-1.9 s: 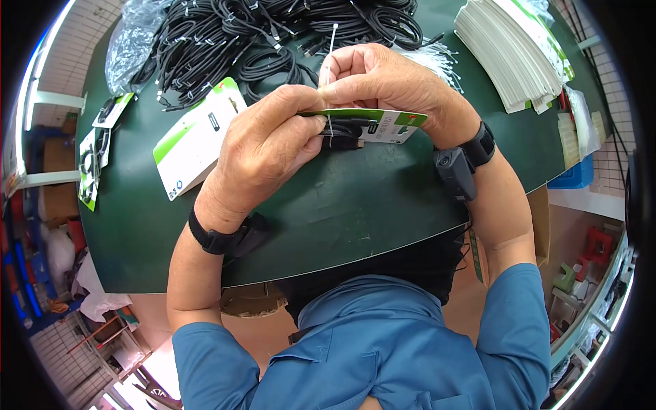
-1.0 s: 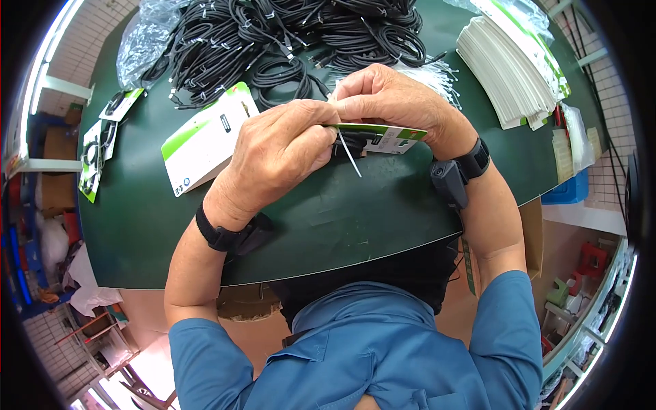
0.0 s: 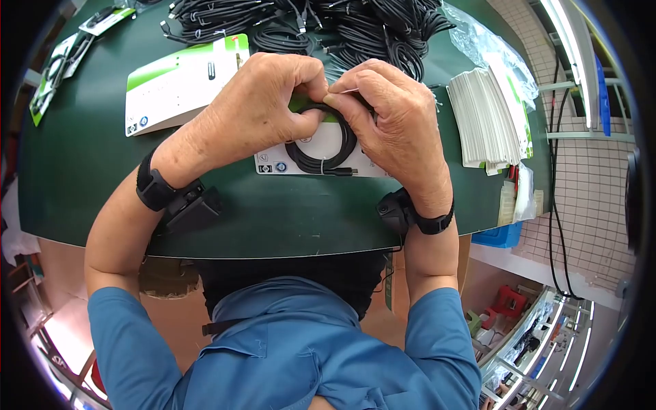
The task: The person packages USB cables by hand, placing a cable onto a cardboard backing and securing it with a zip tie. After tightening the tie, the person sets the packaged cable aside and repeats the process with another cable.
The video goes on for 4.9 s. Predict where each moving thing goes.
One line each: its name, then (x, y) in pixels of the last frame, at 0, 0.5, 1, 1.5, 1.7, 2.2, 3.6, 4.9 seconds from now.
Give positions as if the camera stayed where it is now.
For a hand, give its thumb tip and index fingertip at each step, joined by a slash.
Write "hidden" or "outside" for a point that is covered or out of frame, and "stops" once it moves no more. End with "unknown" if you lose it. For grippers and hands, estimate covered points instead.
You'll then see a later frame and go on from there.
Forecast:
coiled black USB cable: (321, 138) (322, 141) (321, 138) (319, 139) (320, 139) (325, 140) (328, 144) (334, 143)
white zip tie: (343, 92) (345, 98) (336, 92) (330, 87) (334, 85) (339, 79) (345, 63) (359, 53)
left hand: (311, 111)/(308, 98) (309, 115)/(307, 104) (303, 110)/(312, 102) (308, 115)/(320, 103) (311, 117)/(329, 100) (313, 117)/(333, 95) (312, 122)/(328, 104) (334, 121)/(341, 105)
right hand: (335, 99)/(337, 88) (337, 116)/(340, 95) (331, 98)/(342, 91) (317, 82)/(341, 87) (321, 87)/(350, 96) (328, 81)/(355, 91) (348, 73)/(358, 72) (345, 59)/(360, 61)

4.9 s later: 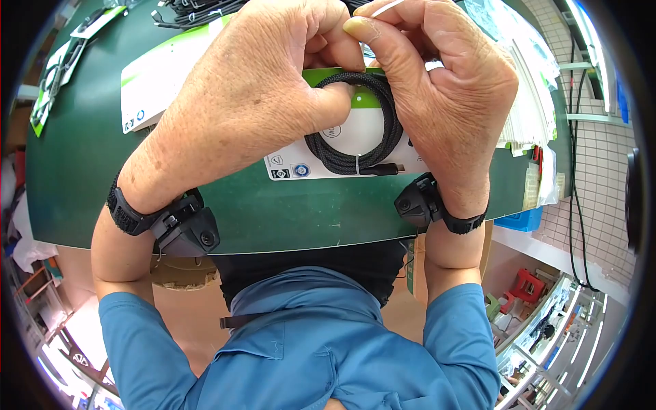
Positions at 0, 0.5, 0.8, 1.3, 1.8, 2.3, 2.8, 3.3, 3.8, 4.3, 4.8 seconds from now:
green and white backing card: (357, 125) (356, 125) (354, 125) (353, 125) (346, 115) (335, 106) (336, 95) (330, 97) (330, 100) (330, 109) (319, 119)
coiled black USB cable: (354, 123) (352, 123) (350, 123) (348, 124) (344, 116) (332, 104) (331, 93) (325, 96) (325, 98) (324, 104) (318, 124)
white zip tie: (377, 12) (363, 15) (359, 16) (359, 16) (391, 62) (352, 73) (363, 57) (351, 60) (354, 57) (344, 61) (338, 60)
left hand: (353, 95)/(360, 76) (333, 96)/(355, 66) (333, 95)/(352, 67) (321, 96)/(341, 71) (323, 86)/(336, 57) (320, 71)/(327, 57) (304, 56)/(319, 42) (301, 58)/(317, 46) (300, 60)/(315, 47) (310, 64)/(322, 52) (319, 75)/(328, 58)
right hand: (361, 20)/(380, 21) (360, 28)/(372, 26) (359, 27)/(372, 27) (355, 25)/(370, 28) (372, 39)/(373, 20) (361, 126)/(340, 90) (365, 105)/(357, 86) (350, 123)/(345, 107) (354, 103)/(350, 90) (342, 87)/(344, 84) (352, 89)/(345, 67)

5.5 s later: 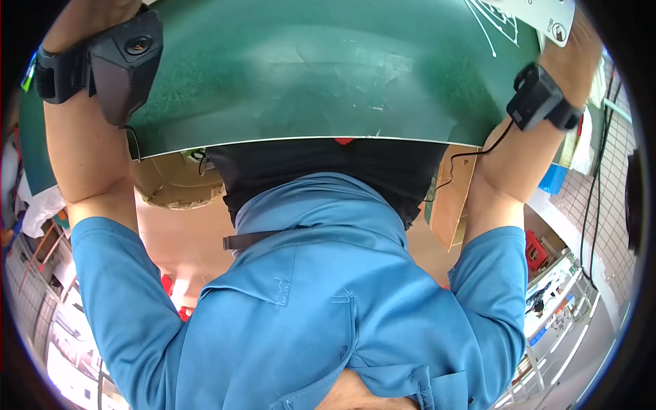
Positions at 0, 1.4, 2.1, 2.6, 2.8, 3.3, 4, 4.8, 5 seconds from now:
green and white backing card: (538, 12) outside outside hidden hidden hidden hidden hidden hidden

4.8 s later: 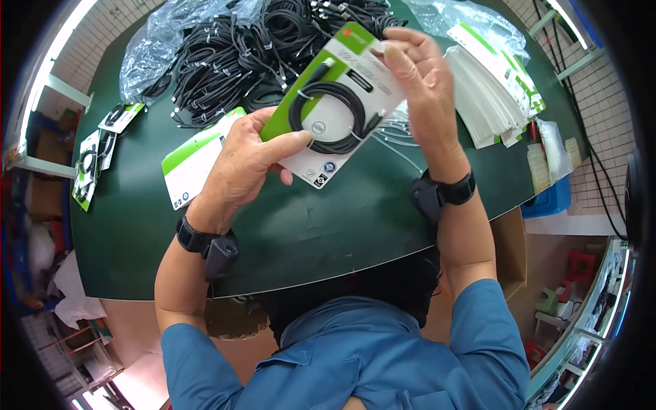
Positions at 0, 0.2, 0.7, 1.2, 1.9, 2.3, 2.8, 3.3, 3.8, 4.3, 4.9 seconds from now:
green and white backing card: (336, 105) (338, 132) (314, 134) (312, 124) (308, 122) (306, 117) (308, 108) (281, 86) (270, 85) (270, 81) (295, 85)
coiled black USB cable: (328, 117) (332, 141) (328, 147) (314, 129) (311, 125) (311, 120) (315, 111) (287, 92) (274, 89) (275, 89) (299, 96)
white zip tie: (303, 95) (324, 118) hidden hidden hidden hidden hidden (322, 81) (307, 77) (308, 73) (296, 53)
white zip tie: hidden hidden hidden hidden hidden hidden hidden hidden hidden (340, 112) (391, 71)
curved white zip tie: (400, 154) (400, 154) (400, 154) (400, 154) (400, 154) (400, 154) (400, 154) (400, 154) (323, 133) (335, 149) (335, 149)
left hand: (308, 134)/(311, 121) (311, 158)/(307, 148) (314, 147)/(298, 107) (286, 123)/(255, 66) (284, 119)/(285, 102) (284, 116)/(262, 98) (288, 115)/(288, 96) (259, 94)/(255, 72) (248, 90)/(241, 77) (256, 94)/(254, 72) (282, 107)/(280, 80)
right hand: (394, 43)/(385, 33) (375, 74)/(381, 44) (336, 144)/(339, 123) (314, 124)/(328, 107) (315, 114)/(327, 105) (313, 111)/(327, 100) (317, 108)/(328, 99) (367, 96)/(369, 92) (339, 135)/(343, 127) (346, 113)/(353, 108) (387, 51)/(385, 49)

